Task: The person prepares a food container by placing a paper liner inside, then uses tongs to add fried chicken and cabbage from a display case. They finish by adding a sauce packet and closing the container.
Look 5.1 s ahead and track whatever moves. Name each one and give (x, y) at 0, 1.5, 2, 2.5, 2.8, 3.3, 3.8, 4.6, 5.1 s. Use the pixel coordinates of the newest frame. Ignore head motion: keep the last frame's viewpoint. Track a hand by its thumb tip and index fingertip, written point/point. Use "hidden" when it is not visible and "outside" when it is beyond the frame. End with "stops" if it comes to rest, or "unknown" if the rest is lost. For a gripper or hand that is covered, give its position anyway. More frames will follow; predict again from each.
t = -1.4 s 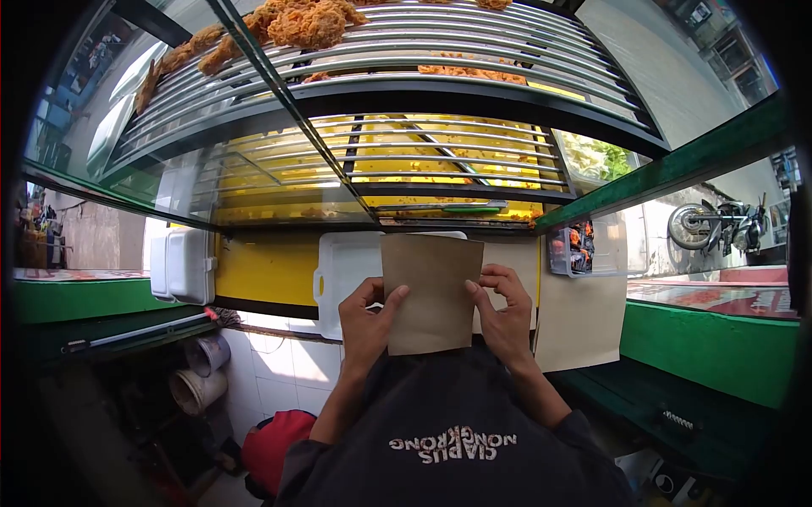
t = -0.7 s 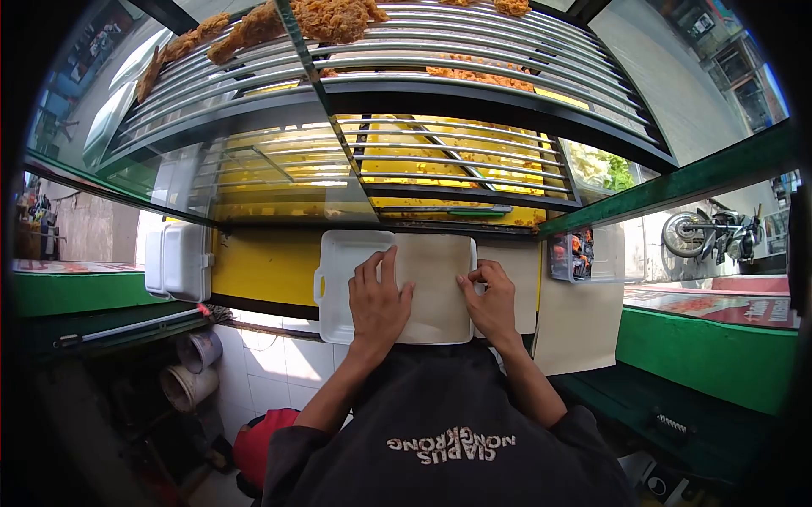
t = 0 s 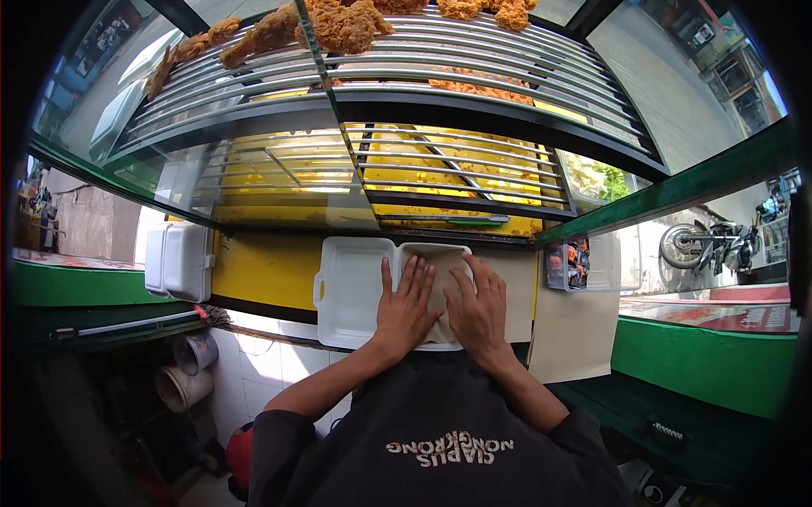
brown paper liner: (438, 292) (432, 301) (433, 300) (434, 302) (433, 303) (425, 299) (373, 314) (361, 305) (349, 300)
white foam clamshell container: (392, 292) (392, 292) (392, 292) (392, 292) (392, 292) (394, 297) (335, 326) (318, 309) (298, 297)
metal tongs with green grip: (454, 169) (454, 169) (454, 169) (454, 169) (454, 169) (454, 169) (454, 169) (440, 203) (498, 284)
left hand: (440, 310)/(431, 268) (416, 300)/(426, 267) (407, 317)/(423, 272) (413, 320)/(423, 272) (408, 311)/(422, 274) (401, 361)/(395, 358) (360, 359)/(359, 350) (343, 351)/(349, 346) (325, 338)/(334, 332)
right hand: (453, 292)/(459, 269) (447, 303)/(442, 273) (447, 328)/(444, 277) (447, 324)/(439, 277) (448, 321)/(437, 279) (448, 320)/(462, 283) (422, 290)/(444, 242) (449, 241)/(469, 222) (520, 348)/(531, 330)

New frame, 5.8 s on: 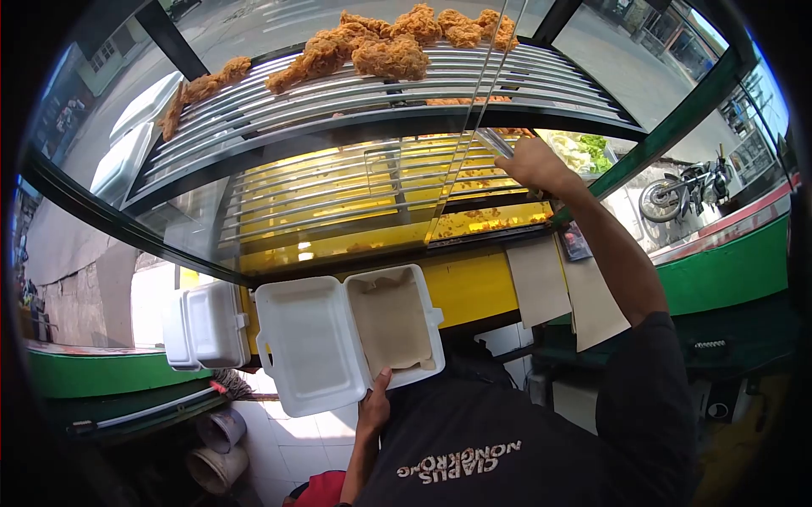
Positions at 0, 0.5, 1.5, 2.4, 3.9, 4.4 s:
brown paper liner: (390, 322) (412, 315) (424, 327) (409, 324) (407, 333) (410, 334)
white foam clamshell container: (349, 337) (370, 324) (385, 322) (370, 327) stops
metal tongs with green grip: (501, 148) (530, 169) (482, 294) (534, 275) (508, 142) (550, 191)
fried chicken strip: hidden hidden (419, 288) (406, 294) (407, 304) (410, 304)
left hand: (383, 369)/(384, 359) (398, 361)/(400, 357) (408, 375)/(414, 368) (397, 376)/(400, 366) (390, 382)/(389, 375) (390, 381)/(388, 378)
right hand: (498, 163)/(517, 163) (538, 185)/(543, 195) (535, 319)/(531, 286) (588, 317)/(586, 287) (511, 159)/(524, 160) (574, 208)/(567, 222)

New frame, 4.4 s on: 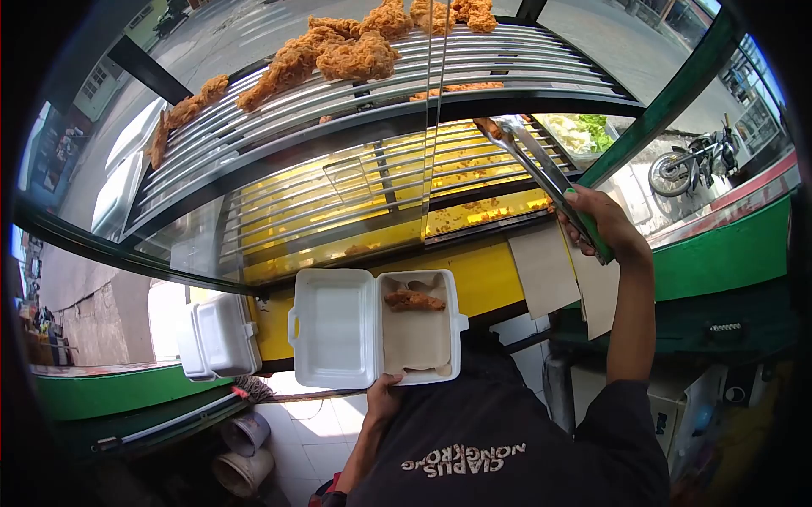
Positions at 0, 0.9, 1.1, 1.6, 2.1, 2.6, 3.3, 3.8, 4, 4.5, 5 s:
brown paper liner: (416, 331) (419, 342) (414, 333) (405, 342) (396, 347) (446, 337) (524, 326) (540, 307) (543, 307) (557, 301) (556, 293)
white foam clamshell container: (377, 328) (376, 329) (373, 329) (366, 338) (356, 348) (406, 331) (481, 290) (510, 300) (513, 297) (528, 293) (525, 284)
metal tongs with green grip: (546, 177) (471, 320) (466, 321) (398, 300) (315, 271) (473, 230) (650, 241) (674, 173) (650, 133) (625, 129) (666, 207)
fried chicken strip: (415, 300) (416, 296) (408, 297) (397, 295) (388, 311) (443, 297) (503, 269) (538, 271) (541, 270) (556, 265) (552, 253)
fried chicken strip: (490, 128) (408, 314) (406, 313) (404, 320) (387, 329) (440, 315) (519, 291) (535, 287) (538, 285) (553, 282) (549, 269)
pale cabbage pieces: hidden hidden hidden hidden hidden hidden hidden hidden hidden (596, 124) (619, 212)
sliding glass door: (273, 165) (273, 165) (273, 165) (273, 165) (261, 169) (484, 112) (505, 130) stops
left hand: (399, 379)/(397, 376) (390, 377)/(403, 363) (390, 377)/(401, 364) (380, 381)/(389, 360) (381, 395)/(383, 366) (423, 381)/(426, 377) (498, 358)/(499, 335) (522, 354)/(529, 332) (525, 349)/(531, 336) (550, 335)/(541, 337) (545, 339)/(540, 342)
right hand: (571, 195)/(566, 209) (527, 344)/(517, 305) (535, 339)/(520, 301) (502, 304)/(489, 266) (373, 236)/(361, 212) (550, 192)/(540, 169) (693, 225)/(690, 201) (707, 198)/(700, 175) (679, 156)/(673, 134) (653, 146)/(644, 131) (705, 225)/(695, 199)

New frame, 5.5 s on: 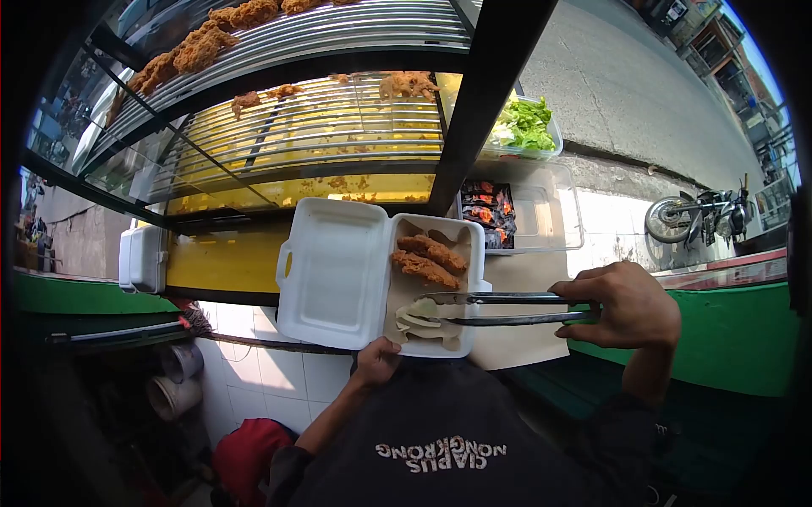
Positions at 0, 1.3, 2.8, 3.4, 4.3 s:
brown paper liner: (429, 289) (407, 287) (416, 286) (407, 282) (422, 280)
white foam clamshell container: (386, 279) (365, 281) (374, 277) (364, 277) (380, 273)
metal tongs with green grip: (505, 308) (539, 117) (591, 158) (557, 125) (580, 138)
fried chicken strip: (433, 251) (412, 254) (420, 249) (411, 249) (427, 245)
fried chicken strip: (425, 269) (404, 272) (412, 268) (403, 267) (419, 263)
pale cabbage pieces: (425, 321) (409, 304) (414, 297) (407, 297) (419, 294)
left hand: (401, 348)/(391, 351) (374, 350)/(380, 328) (393, 340)/(383, 336) (387, 340)/(378, 339) (390, 327)/(398, 326)
right hand: (568, 336)/(559, 297) (573, 146)/(579, 122) (637, 203)/(641, 168) (600, 154)/(600, 137) (621, 182)/(624, 160)

